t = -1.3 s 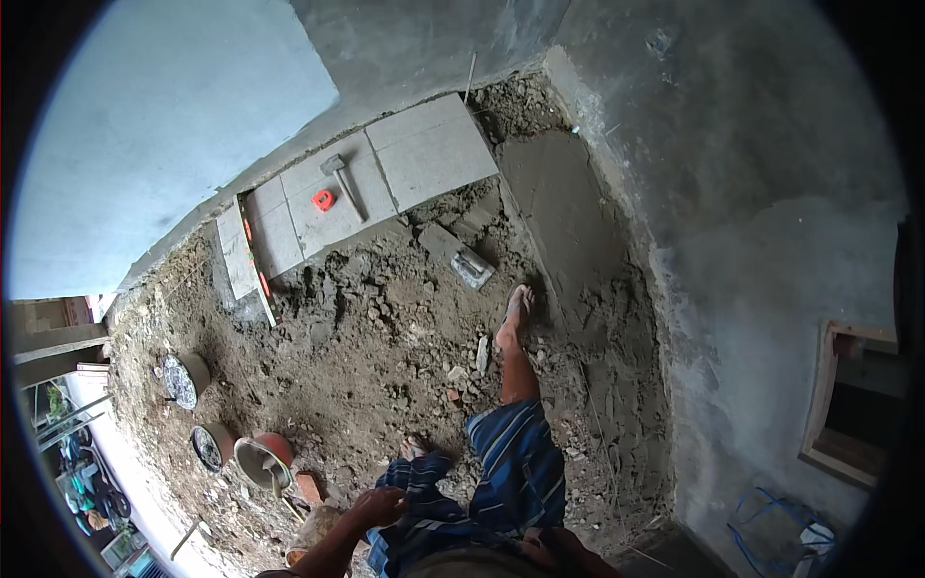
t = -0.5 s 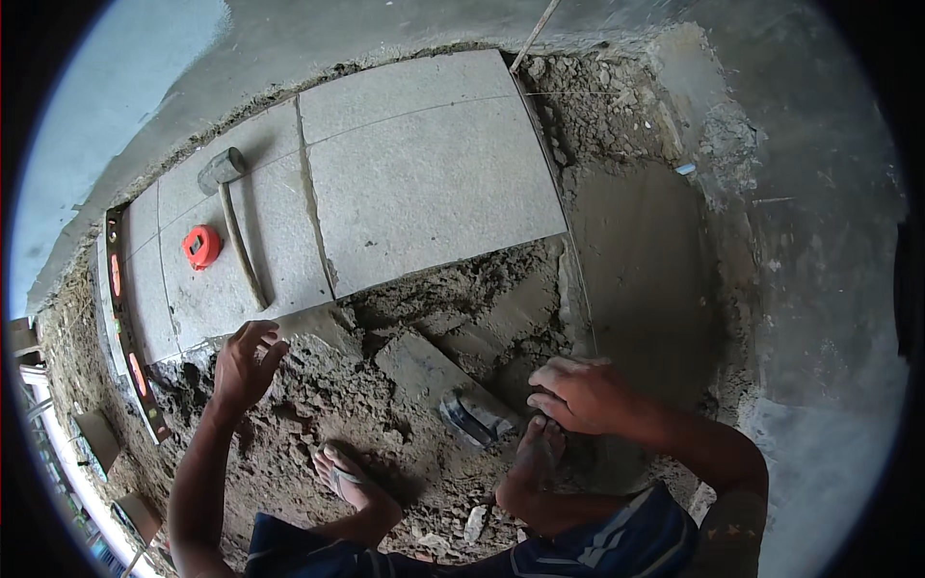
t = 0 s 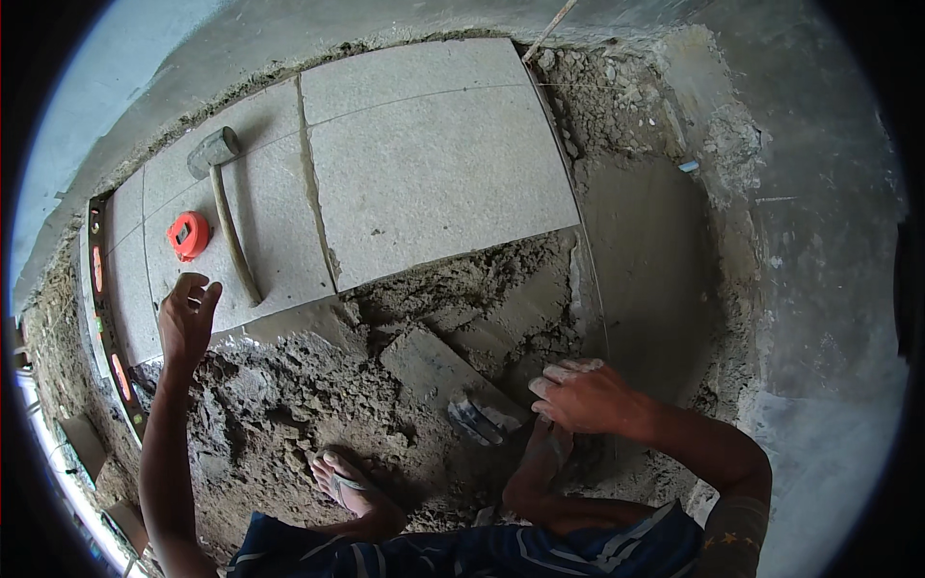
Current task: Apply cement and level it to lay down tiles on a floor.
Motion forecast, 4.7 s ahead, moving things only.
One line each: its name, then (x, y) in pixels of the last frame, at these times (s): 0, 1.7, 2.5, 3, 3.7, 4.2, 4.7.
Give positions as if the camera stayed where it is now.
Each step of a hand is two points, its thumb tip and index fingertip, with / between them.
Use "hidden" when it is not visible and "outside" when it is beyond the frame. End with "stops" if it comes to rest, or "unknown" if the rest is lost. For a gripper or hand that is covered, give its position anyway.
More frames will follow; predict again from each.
left hand: (214, 287)/(203, 286) (404, 472)/(402, 473) outside outside outside outside unknown
right hand: (538, 410)/(543, 394) (428, 270)/(426, 252) (438, 424)/(434, 362) outside outside outside outside

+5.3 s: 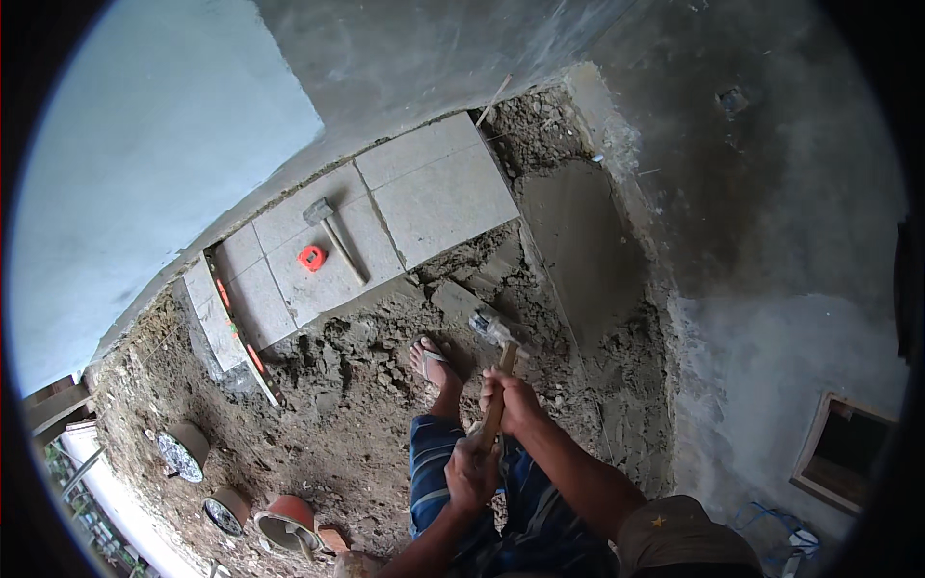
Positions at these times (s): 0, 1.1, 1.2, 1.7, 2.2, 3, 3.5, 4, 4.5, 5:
steel hammer with wooden handle: (502, 376) (564, 99) (569, 98) (563, 98) hidden hidden hidden hidden (568, 131) (568, 177)
left hand: (502, 453)/(484, 441) (502, 86)/(490, 86) (502, 86)/(489, 86) (500, 85)/(488, 83) (500, 84)/(489, 82) (498, 83)/(485, 81) (499, 84)/(485, 79) (495, 85)/(479, 81) (497, 86)/(480, 80) (488, 97)/(469, 92)
right hand: (496, 365)/(489, 375) (560, 92)/(560, 70) (560, 86)/(560, 64) (553, 88)/(550, 68) (557, 85)/(554, 64) (557, 88)/(551, 67) (559, 87)/(554, 68) (551, 94)/(549, 83) (558, 126)/(560, 105) (570, 189)/(569, 171)

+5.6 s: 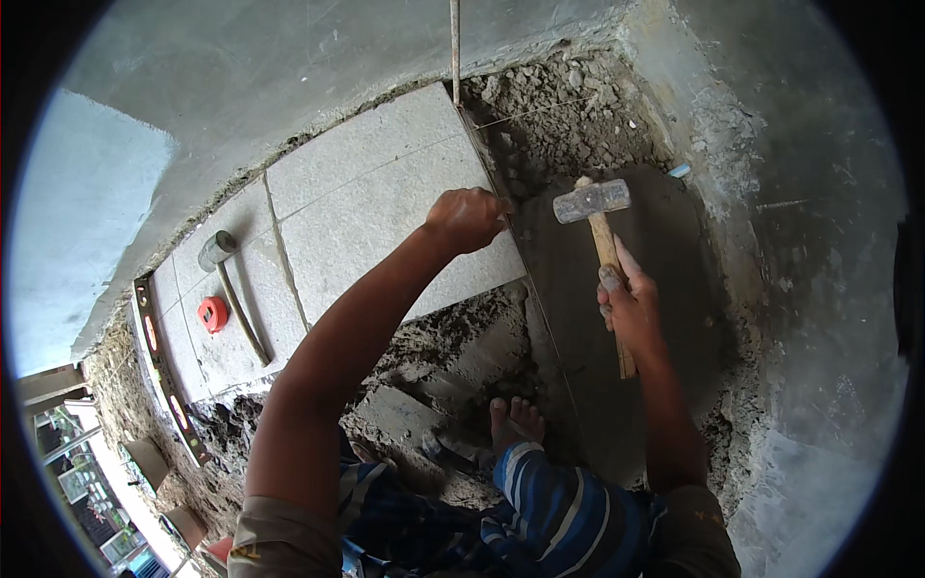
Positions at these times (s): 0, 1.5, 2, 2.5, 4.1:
steel hammer with wooden handle: (606, 249) (639, 152) (600, 155) (591, 143) (591, 143)
left hand: (501, 221)/(505, 206) (413, 197)/(402, 173) (413, 207)/(384, 168) (411, 221)/(380, 182) outside
right hand: (605, 273)/(611, 238) (632, 126)/(633, 135) (598, 128)/(599, 137) (588, 143)/(589, 146) unknown

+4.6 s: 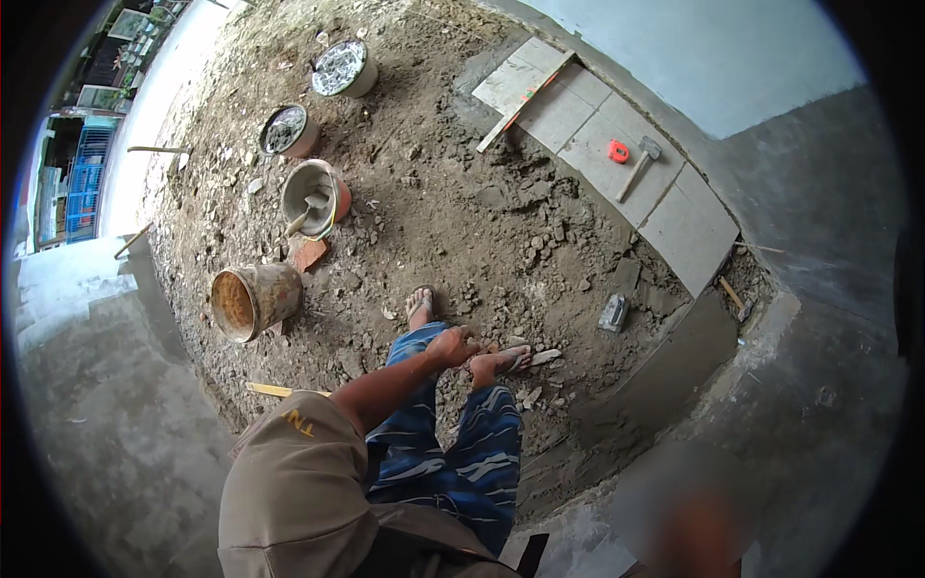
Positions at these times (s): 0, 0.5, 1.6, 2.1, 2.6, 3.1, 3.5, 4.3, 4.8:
flat steel finishing trowel: (619, 299) (619, 299) (619, 299) (589, 306) (402, 331) stops
pale mortar bucket with wire handle: (344, 69) (344, 69) (344, 69) (344, 69) (344, 69) (344, 69) (332, 74) (425, 208) (520, 291)
left hand: (482, 347)/(473, 334) (349, 344)/(350, 340) (389, 321)/(396, 315) (463, 330)/(462, 326) (425, 300)/(422, 296) (383, 186)/(387, 191) (374, 144)/(379, 150) (363, 207)/(387, 235) (527, 272)/(520, 291)
right hand: outside (404, 370)/(421, 373) (505, 353)/(509, 353) (582, 313)/(598, 316) (422, 378)/(423, 377) (458, 189)/(467, 195) (302, 77)/(314, 76) (379, 193)/(389, 207) (526, 311)/(533, 319)

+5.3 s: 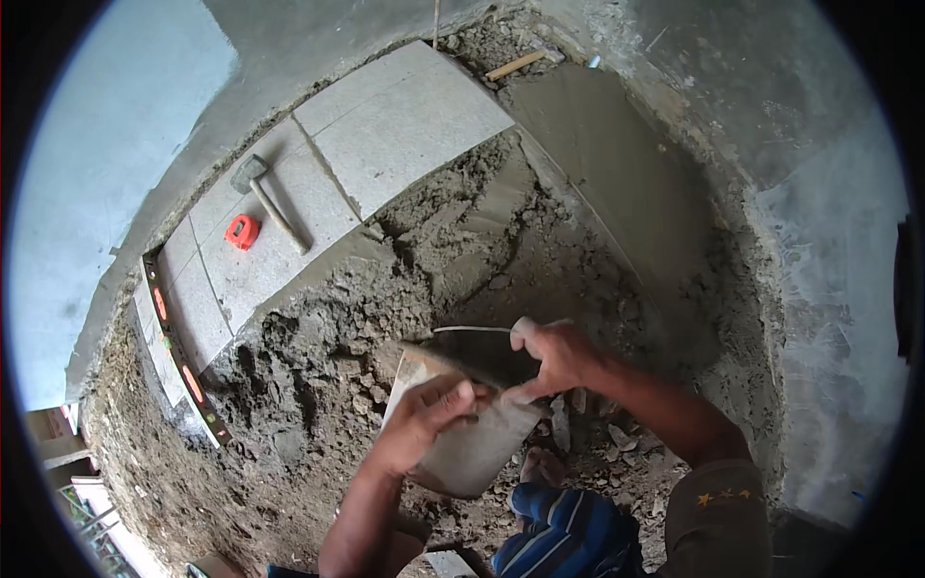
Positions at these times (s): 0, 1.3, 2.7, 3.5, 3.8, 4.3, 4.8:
pale mortar bucket with wire handle: (460, 416) (480, 281) (389, 310) (379, 339) (382, 340) (350, 321) (673, 355)
left hand: (464, 377)/(475, 377) (426, 329)/(442, 305) (292, 413)/(303, 371) (287, 454)/(271, 417) (296, 413)/(313, 382) (314, 405)/(336, 369) (529, 394)/(522, 362)
right hand: (508, 397)/(523, 342) (563, 203)/(567, 206) (501, 316)/(494, 302) (500, 348)/(492, 342) (496, 349)/(492, 349) (485, 315)/(487, 312) (761, 409)/(764, 403)

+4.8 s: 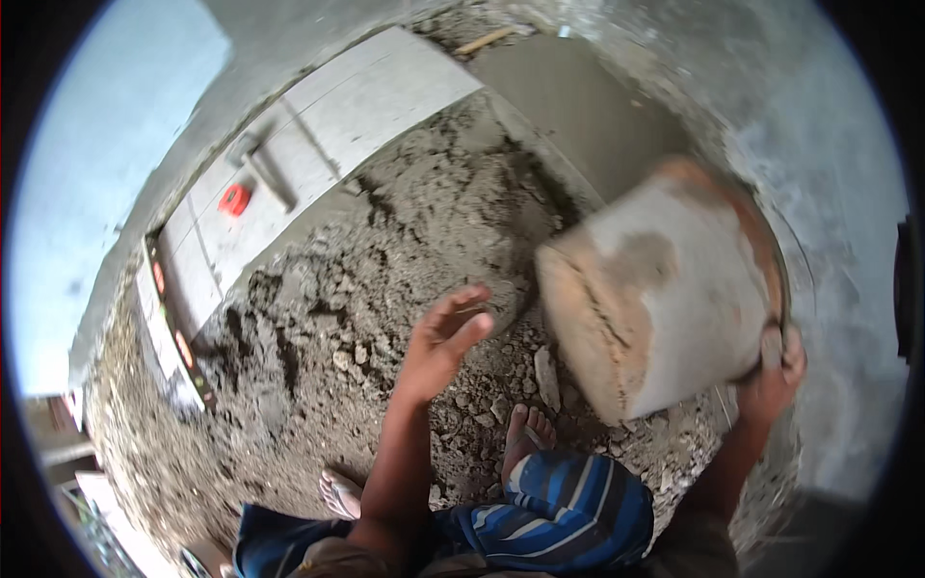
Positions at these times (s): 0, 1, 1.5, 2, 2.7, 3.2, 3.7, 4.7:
pale mortar bucket with wire handle: (662, 293) (403, 230) (150, 420) (135, 488) stops
reddish cement-stained mortar bucket: (205, 559) (205, 559) (205, 559) (205, 559) (213, 570) (199, 561) (149, 572) (415, 316)
left hand: (487, 321)/(481, 291) (260, 406)/(230, 378) (115, 495)/(103, 491) outside outside outside outside (327, 365)/(340, 359)
right hand: (767, 333)/(770, 328) (321, 346)/(271, 290) (264, 373)/(242, 345) outside/(225, 555) outside (153, 562)/(165, 567) unknown

